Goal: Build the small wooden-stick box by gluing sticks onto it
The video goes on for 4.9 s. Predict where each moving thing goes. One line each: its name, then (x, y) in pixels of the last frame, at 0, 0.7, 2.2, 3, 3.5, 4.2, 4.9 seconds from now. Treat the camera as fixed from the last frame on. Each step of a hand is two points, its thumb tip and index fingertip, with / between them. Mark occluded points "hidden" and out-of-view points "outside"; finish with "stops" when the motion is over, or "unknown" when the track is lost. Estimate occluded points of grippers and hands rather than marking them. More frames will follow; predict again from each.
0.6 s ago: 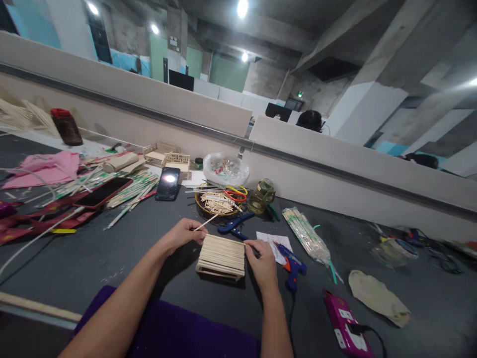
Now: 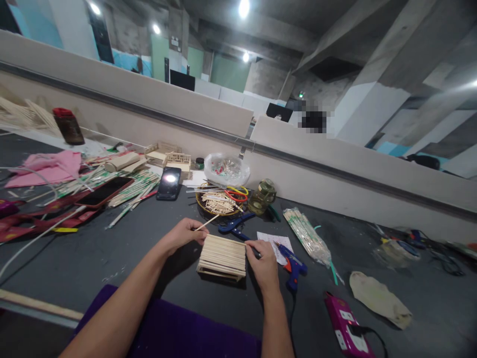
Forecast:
long thin wooden stick: (195, 231) (195, 233) (191, 241) (195, 242) stops
left hand: (209, 235)/(209, 237) (209, 237)/(209, 238) (206, 242)/(208, 242) (209, 244)/(209, 244) stops

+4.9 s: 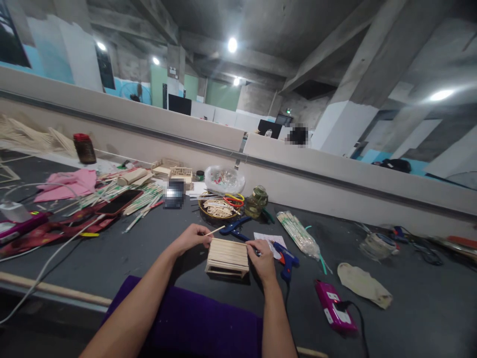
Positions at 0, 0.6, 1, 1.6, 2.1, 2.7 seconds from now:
long thin wooden stick: (203, 237) (204, 237) (203, 236) (203, 236) (177, 237) (175, 240)
wooden stick slat: (230, 241) (230, 241) (231, 241) (231, 241) (231, 240) (223, 230)
left hand: (214, 240)/(214, 241) (214, 239)/(214, 241) (214, 239)/(214, 241) (214, 239)/(214, 241) (192, 230)/(194, 232) (237, 235)/(239, 237)
right hand: (250, 245)/(246, 245) (250, 246)/(246, 245) (250, 246)/(246, 245) (250, 246)/(246, 245) (251, 245)/(247, 244) (244, 237)/(239, 236)

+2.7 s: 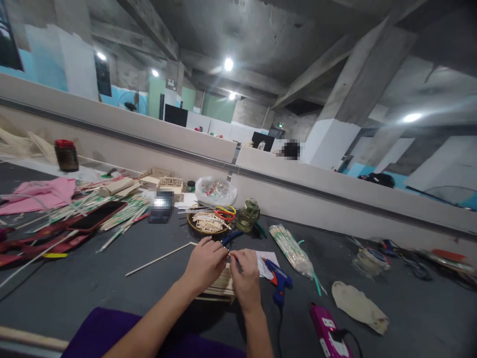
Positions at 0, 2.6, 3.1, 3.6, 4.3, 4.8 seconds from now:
wooden stick slat: (212, 249) (210, 240) (209, 245) (206, 242) (202, 251) (203, 267)
dark blue cutting pliers: (231, 238) (281, 276) (265, 282) (251, 287) (264, 309) (280, 326)
left hand: (226, 255)/(228, 257) (208, 241)/(208, 245) (208, 246)/(209, 250) (207, 243)/(207, 245) (205, 249)/(207, 251) (207, 266)/(208, 268)
right hand: (234, 257)/(228, 255) (271, 306)/(270, 300) unknown

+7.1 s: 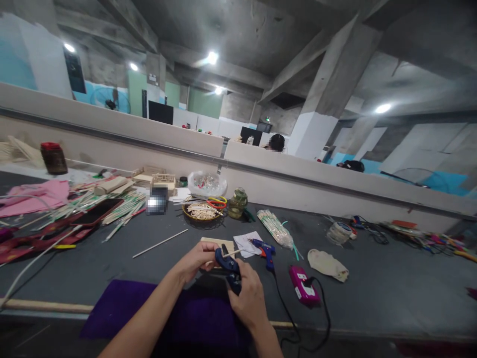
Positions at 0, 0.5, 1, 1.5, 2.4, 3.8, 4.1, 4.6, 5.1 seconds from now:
wooden stick slat: (216, 260) (218, 262) (219, 264) (220, 248) (218, 246) (169, 228) (181, 225) (196, 215) (215, 226)
dark blue cutting pliers: (230, 271) (232, 274) (233, 274) (241, 261) (241, 259) (237, 249) stops
left hand: (224, 257)/(221, 261) (225, 263)/(223, 264) (228, 263)/(227, 264) (240, 249)/(231, 255) (239, 247)/(232, 250) (172, 217)/(172, 216) (183, 215)/(181, 213) (198, 214)/(198, 215) (204, 226)/(206, 228)
right hand: (233, 284)/(234, 260) (236, 289)/(233, 263) (234, 286)/(230, 274) (237, 271)/(235, 274) (237, 267)/(235, 269) (263, 256)/(261, 259) (223, 205)/(222, 206) (214, 201)/(211, 201) (230, 224)/(227, 227)

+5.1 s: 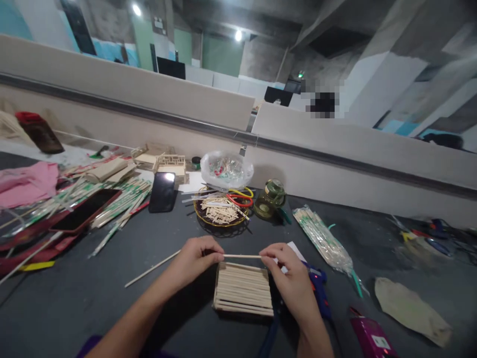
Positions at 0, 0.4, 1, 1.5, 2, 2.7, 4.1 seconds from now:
wooden-stick box: (243, 289) (243, 289) (243, 289) (243, 289) (243, 289) (243, 289) (219, 272)
wooden stick slat: (241, 257) (247, 267) (248, 265) (247, 266) (247, 265) (246, 266) (232, 262)
left hand: (223, 256)/(226, 259) (229, 266)/(229, 263) (228, 265)/(229, 262) (227, 268)/(227, 264) (228, 264)/(227, 266) (228, 264)/(225, 265) (221, 237)/(220, 238)
right hand: (266, 255)/(260, 257) (270, 268)/(262, 268) (274, 271)/(266, 269) (272, 269)/(266, 267) (273, 269)/(265, 267) (272, 269)/(265, 268) (247, 284)/(244, 287)

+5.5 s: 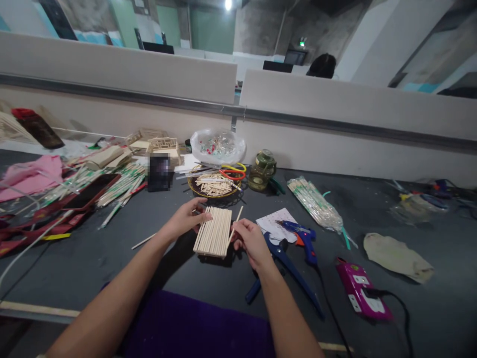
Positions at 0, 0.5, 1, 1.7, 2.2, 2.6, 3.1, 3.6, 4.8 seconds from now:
wooden stick slat: (235, 227) (235, 228) (236, 228) (229, 231) (225, 222) (219, 220) (213, 217) (217, 219) (220, 220)
blue hot glue gun: (302, 234) (302, 234) (302, 234) (302, 234) (302, 234) (300, 234) (305, 221) (301, 216) (269, 214)
left hand: (213, 216)/(209, 202) (215, 220)/(211, 204) (212, 217)/(210, 205) (227, 231)/(230, 221) (228, 232)/(229, 215) (223, 225)/(224, 208) (218, 218)/(217, 204) (220, 222)/(221, 209) (219, 223)/(222, 215)
right hand: (233, 223)/(234, 230) (234, 224)/(235, 230) (233, 225)/(237, 231) (226, 227)/(230, 234) (245, 219)/(241, 228) (307, 240)/(309, 246) (312, 229)/(316, 227) (297, 222)/(302, 220) (265, 221)/(262, 219)

